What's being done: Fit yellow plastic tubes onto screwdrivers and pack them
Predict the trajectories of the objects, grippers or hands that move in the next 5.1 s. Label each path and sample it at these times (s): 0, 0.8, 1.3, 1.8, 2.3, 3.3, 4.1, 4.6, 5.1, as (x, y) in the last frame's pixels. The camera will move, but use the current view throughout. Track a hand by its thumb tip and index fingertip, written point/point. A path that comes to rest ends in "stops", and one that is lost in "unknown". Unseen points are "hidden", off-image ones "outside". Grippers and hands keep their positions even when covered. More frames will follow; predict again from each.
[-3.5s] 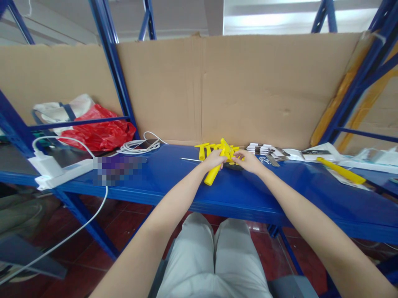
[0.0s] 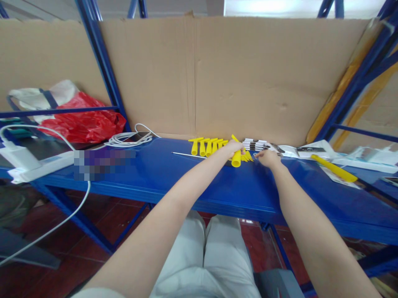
yellow plastic T-shaped scraper with tube handle: (236, 154) (205, 157) (206, 157) stops
long screwdriver with black and yellow handle: (202, 157) (202, 157) (210, 161) (216, 151) (248, 143) (259, 138) stops
left hand: (243, 152)/(245, 146) (211, 152)/(205, 139) (212, 153)/(207, 139) (212, 154)/(207, 139) (211, 154)/(207, 140) (211, 155)/(208, 140) (213, 153)/(209, 139) (216, 152)/(209, 140) (216, 153)/(211, 140)
right hand: (259, 158)/(254, 157) (249, 152)/(246, 155) (227, 165)/(232, 165) (241, 148)/(243, 151) (278, 130)/(276, 133) (299, 133)/(294, 135) (295, 133)/(290, 135) stops

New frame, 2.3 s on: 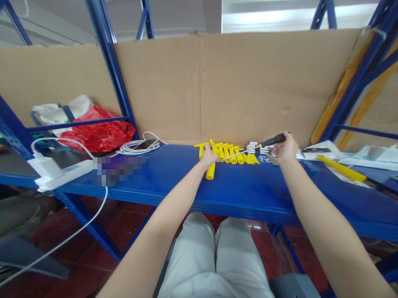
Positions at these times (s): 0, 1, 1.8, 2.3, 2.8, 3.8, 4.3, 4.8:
long screwdriver with black and yellow handle: (256, 147) (266, 141) (265, 139) (266, 140) (266, 140) (262, 139) (258, 140) (256, 140)
right hand: (282, 133)/(280, 136) (303, 135)/(298, 136) (300, 135)/(294, 137) (299, 135)/(296, 137) (299, 135)/(295, 137) (293, 133)/(294, 138) (289, 135)/(289, 141) (285, 130)/(287, 140)

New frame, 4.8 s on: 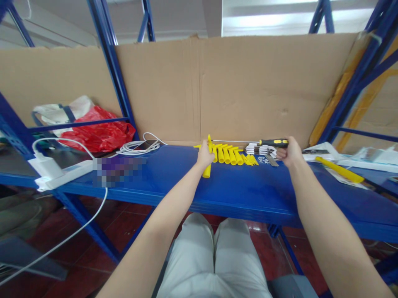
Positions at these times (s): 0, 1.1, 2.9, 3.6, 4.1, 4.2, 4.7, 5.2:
right hand: (284, 131)/(285, 141) (277, 134)/(280, 144) (277, 131)/(281, 141) (280, 132)/(281, 141) (279, 131)/(281, 142) (280, 133)/(280, 141) (281, 131)/(277, 144) (281, 131)/(275, 141)

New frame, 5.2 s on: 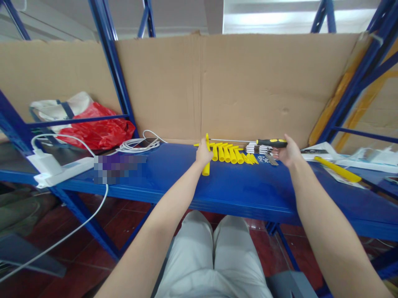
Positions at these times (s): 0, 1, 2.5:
right hand: (282, 131)/(275, 140) (284, 133)/(281, 141) (290, 127)/(282, 136)

